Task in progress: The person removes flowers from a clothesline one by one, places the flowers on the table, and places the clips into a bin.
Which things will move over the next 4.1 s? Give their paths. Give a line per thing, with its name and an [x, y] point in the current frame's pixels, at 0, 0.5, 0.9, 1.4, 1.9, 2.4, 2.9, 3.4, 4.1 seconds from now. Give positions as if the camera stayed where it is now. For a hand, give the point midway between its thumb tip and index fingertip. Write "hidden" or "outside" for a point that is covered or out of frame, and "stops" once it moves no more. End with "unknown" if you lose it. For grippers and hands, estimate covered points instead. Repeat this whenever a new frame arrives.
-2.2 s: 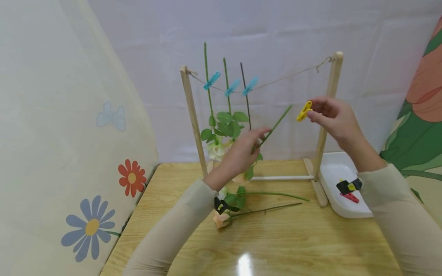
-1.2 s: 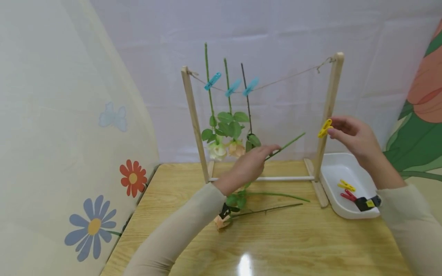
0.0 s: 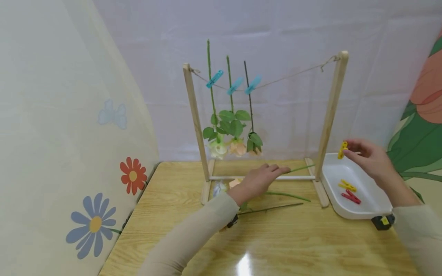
peach rose with green stem: [266, 177] [267, 182] [267, 184] [266, 188] [269, 197] stops
yellow clothespin: [343, 150] [346, 158] [341, 158] [339, 160] [334, 173] stops
left hand: [262, 173] [264, 178] [267, 183] [266, 187] [266, 186] [264, 172] [256, 151] [246, 137] [238, 118]
right hand: [327, 147] [328, 154] [322, 158] [321, 160] [322, 160] [319, 149] [315, 133] [314, 120] [294, 100]

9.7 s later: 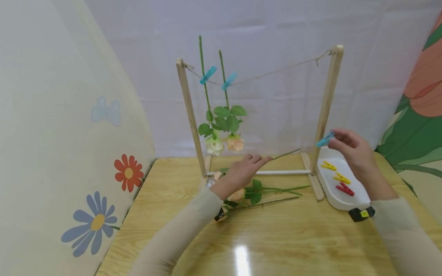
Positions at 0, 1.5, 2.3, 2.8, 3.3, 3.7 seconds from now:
small peach rose with dark stem: [262, 162] [261, 174] [260, 181] stops
blue clothespin: [325, 140] [338, 149] [332, 181] stops
left hand: [244, 163] [253, 174] [246, 166] [231, 156] [224, 146] [219, 137]
right hand: [313, 137] [326, 146] [323, 157] [323, 143] [315, 129] [303, 120]

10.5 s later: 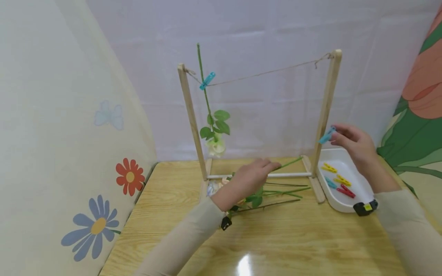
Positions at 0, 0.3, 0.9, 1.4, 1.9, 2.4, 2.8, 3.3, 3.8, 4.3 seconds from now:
leafy peach rose with green stem: [259, 176] [259, 182] [261, 189] [261, 194] [261, 196] [261, 198] [262, 199] [264, 203] stops
blue clothespin: [327, 136] [331, 139] [337, 145] [342, 153] [351, 161] [357, 169] [363, 178] [358, 193] stops
left hand: [258, 168] [262, 173] [268, 183] [273, 190] [272, 197] [274, 198] [274, 198] [264, 189] [246, 169] [232, 153]
right hand: [315, 132] [319, 135] [323, 141] [329, 148] [334, 155] [340, 163] [345, 172] [339, 166] [325, 152] [309, 138]

